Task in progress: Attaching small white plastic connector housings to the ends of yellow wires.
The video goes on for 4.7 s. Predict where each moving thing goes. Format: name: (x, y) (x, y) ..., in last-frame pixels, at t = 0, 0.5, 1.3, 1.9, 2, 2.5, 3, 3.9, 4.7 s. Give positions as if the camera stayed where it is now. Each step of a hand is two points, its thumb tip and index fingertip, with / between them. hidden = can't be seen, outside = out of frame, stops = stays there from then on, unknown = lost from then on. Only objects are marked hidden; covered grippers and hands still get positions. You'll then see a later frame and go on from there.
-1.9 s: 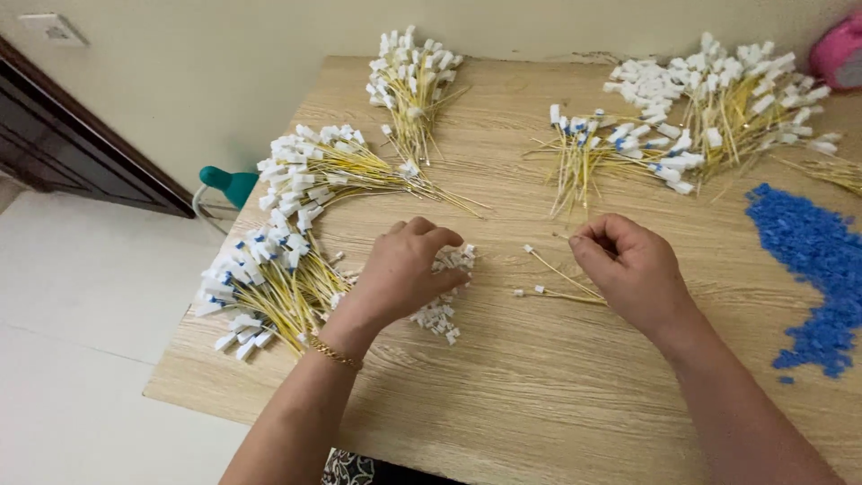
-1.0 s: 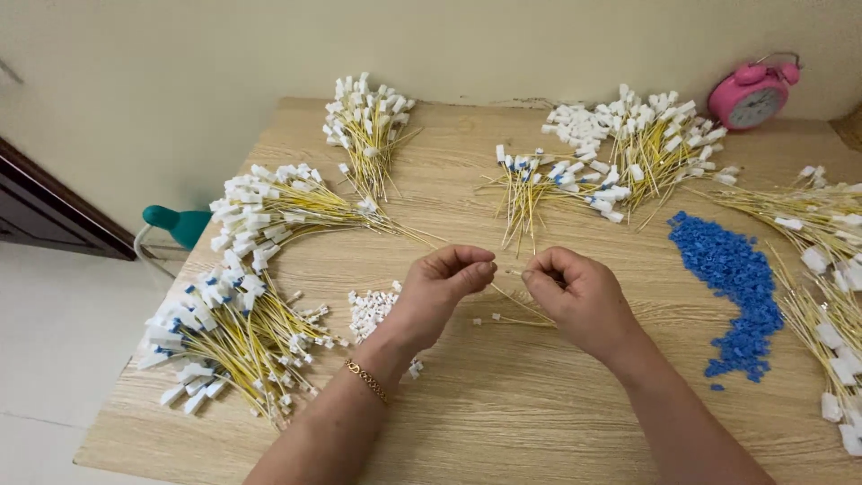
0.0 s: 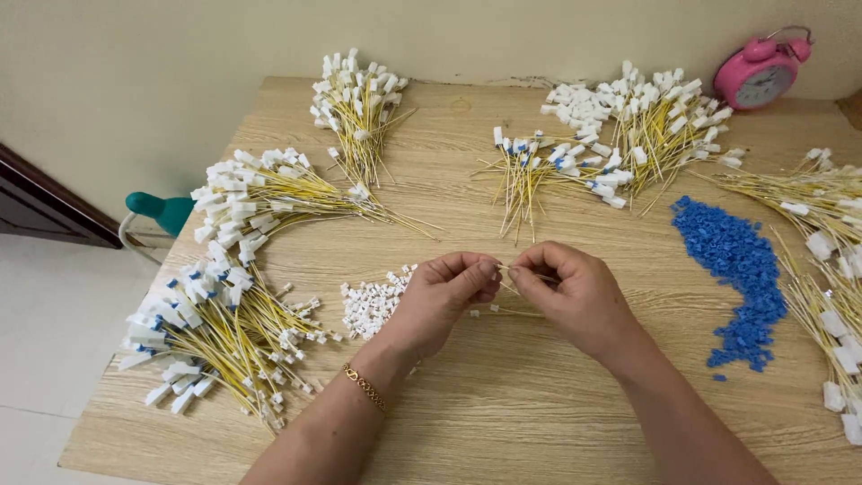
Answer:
yellow wire with white and blue plug: (541, 275) (539, 276) (541, 277) (541, 278) (540, 278) (530, 279) (544, 305) (506, 269) (511, 309)
yellow wire with white and blue plug: (508, 172) (508, 172) (508, 172) (508, 172) (508, 172) (508, 172) (508, 172) (509, 174) (547, 196)
left hand: (487, 264)/(498, 269) (490, 266)/(500, 276) (485, 269)/(497, 260) (488, 271)/(500, 262) (487, 272)/(499, 263) (487, 271)/(496, 265) (486, 284)/(494, 267) (488, 275)/(496, 260) (494, 248)/(469, 203)
right hand: (517, 275)/(520, 276) (516, 274)/(520, 271) (519, 276)/(520, 279) (516, 278)/(524, 279) (514, 278)/(519, 276) (504, 274)/(507, 277) (596, 208)/(599, 200) (498, 153)/(513, 143) (586, 172)/(601, 165)

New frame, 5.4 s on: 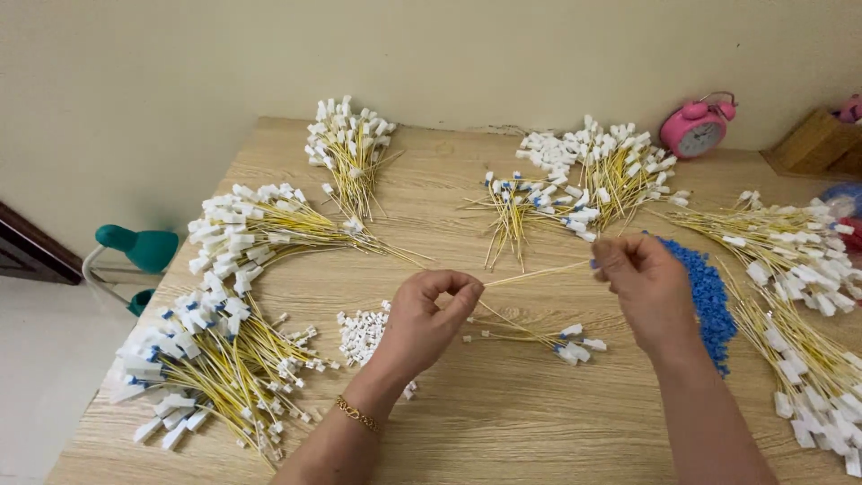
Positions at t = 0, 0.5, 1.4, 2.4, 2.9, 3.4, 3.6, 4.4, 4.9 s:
yellow wire with white and blue plug: (539, 273) (511, 290) (511, 301) (528, 304) (527, 309) (528, 310) (526, 310) (520, 308) (513, 310)
left hand: (479, 291)/(475, 293) (481, 295)/(485, 291) (477, 296)/(480, 299) (406, 294)/(397, 291) (452, 288)/(449, 284) (466, 297)/(474, 286) (467, 299)/(475, 293) stops
right hand: (605, 245)/(605, 256) (497, 295)/(501, 290) (496, 303)/(495, 301) (502, 301)/(503, 300) (500, 306)/(502, 306) (500, 306)/(503, 307) (499, 307)/(500, 310) (498, 308)/(502, 310) (491, 306)/(496, 308)

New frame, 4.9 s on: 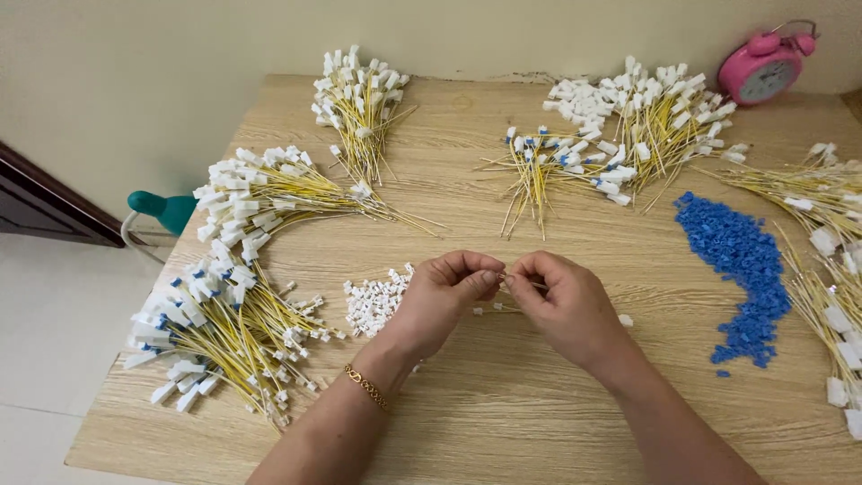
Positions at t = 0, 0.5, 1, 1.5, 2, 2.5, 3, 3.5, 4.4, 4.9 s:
yellow wire with white and blue plug: (536, 284) (541, 309) (541, 300) (543, 301) (548, 300) (547, 301) (547, 301) (547, 301) hidden hidden
yellow wire with white and blue plug: hidden hidden hidden hidden (577, 134) (567, 162) (507, 270) (541, 256) (536, 262) (535, 265)
left hand: (491, 274)/(499, 269) (496, 275)/(501, 267) (485, 270)/(492, 261) (483, 273)/(492, 263) (487, 274)/(494, 260) (472, 246)/(476, 226) (505, 270)/(508, 257) (483, 255)/(476, 259) (489, 262)/(497, 259) (488, 262)/(493, 258)
right hand: (511, 280)/(517, 282) (529, 264)/(531, 260) (563, 139)/(564, 133) (577, 136)/(572, 135) (606, 148)/(603, 141) (595, 167)/(604, 157) (529, 281)/(526, 266) (581, 266)/(587, 228) (518, 265)/(520, 266) (520, 265)/(521, 266)

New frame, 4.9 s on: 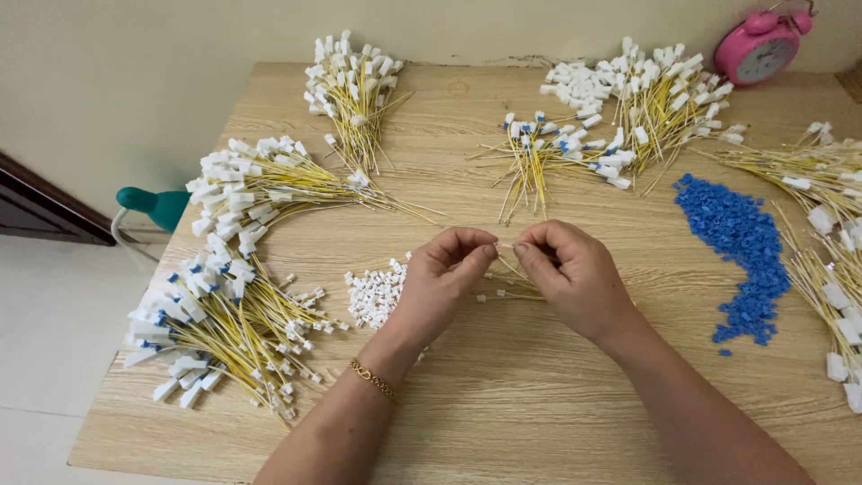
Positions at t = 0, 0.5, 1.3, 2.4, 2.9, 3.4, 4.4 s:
left hand: (488, 249)/(494, 245) (488, 251)/(494, 251) (429, 259)/(414, 242) (437, 292)/(428, 281) (462, 235)/(467, 241) (477, 252)/(491, 247) (480, 256)/(488, 249)

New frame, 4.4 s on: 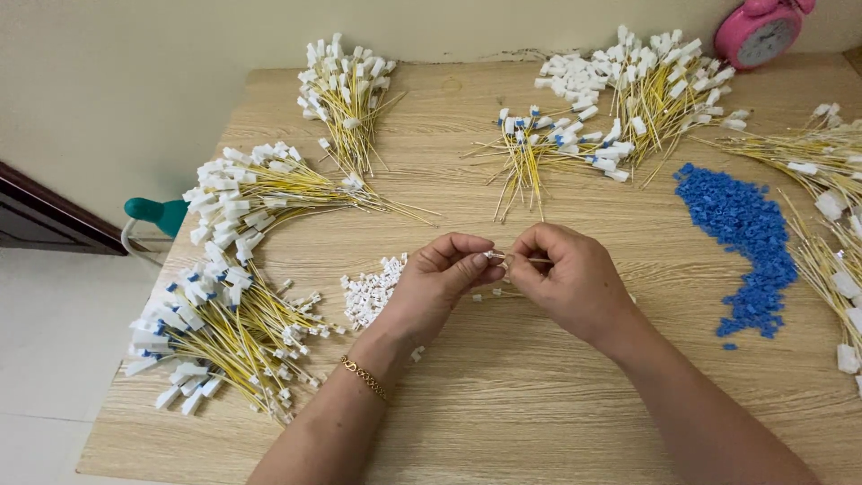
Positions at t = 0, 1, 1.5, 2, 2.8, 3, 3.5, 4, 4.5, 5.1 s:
yellow wire with white and blue plug: (535, 260) (526, 265) (546, 291) (545, 285) (545, 285) (545, 285) (545, 285) (545, 285) hidden hidden
yellow wire with white and blue plug: hidden hidden hidden (490, 173) (578, 100) (597, 125) (502, 253) (538, 234) (510, 245) (507, 245)
left hand: (479, 256)/(487, 248) (485, 259)/(493, 255) (488, 269)/(492, 262) (486, 270)/(498, 257) (481, 263)/(491, 249) (466, 257)/(470, 228) (500, 257)/(500, 248) (479, 249)/(476, 248) (474, 245)/(476, 243) (471, 248)/(476, 244)
right hand: (513, 262)/(520, 263) (502, 260)/(508, 260) (526, 238)/(529, 236) (507, 174)/(500, 168) (591, 83)/(598, 82) (600, 106)/(622, 68) (520, 258)/(513, 226) (578, 236)/(586, 192) (499, 254)/(499, 249) (500, 252)/(499, 249)

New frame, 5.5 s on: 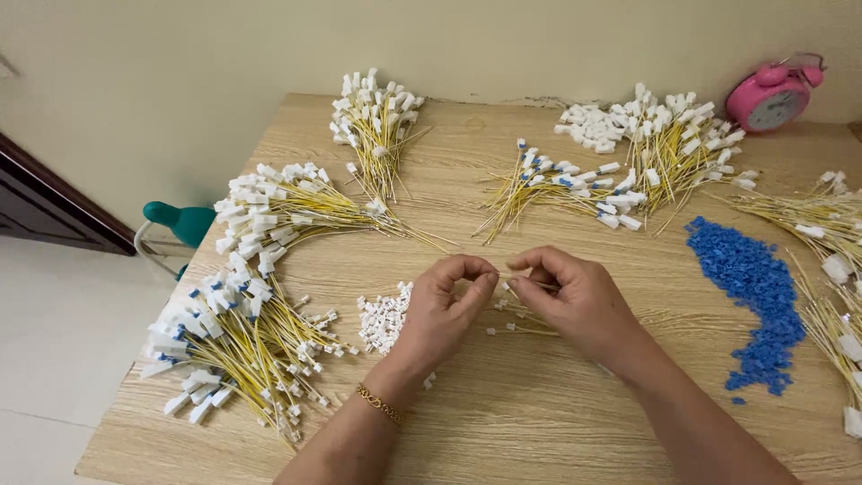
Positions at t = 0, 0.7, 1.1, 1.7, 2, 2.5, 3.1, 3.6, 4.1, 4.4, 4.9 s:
left hand: (493, 278)/(491, 276) (495, 271)/(494, 269) (413, 272)/(406, 266) (428, 269)/(420, 265) (483, 266)/(490, 250) (488, 274)/(489, 265) (487, 275)/(499, 264) (488, 277)/(497, 267) (489, 281)/(498, 270) (494, 281)/(500, 272) (502, 283)/(507, 279)
right hand: (516, 284)/(514, 278) (519, 278)/(520, 277) (531, 271)/(532, 271) (532, 274)/(533, 277) (529, 279)/(532, 284) (521, 283)/(525, 289) stops

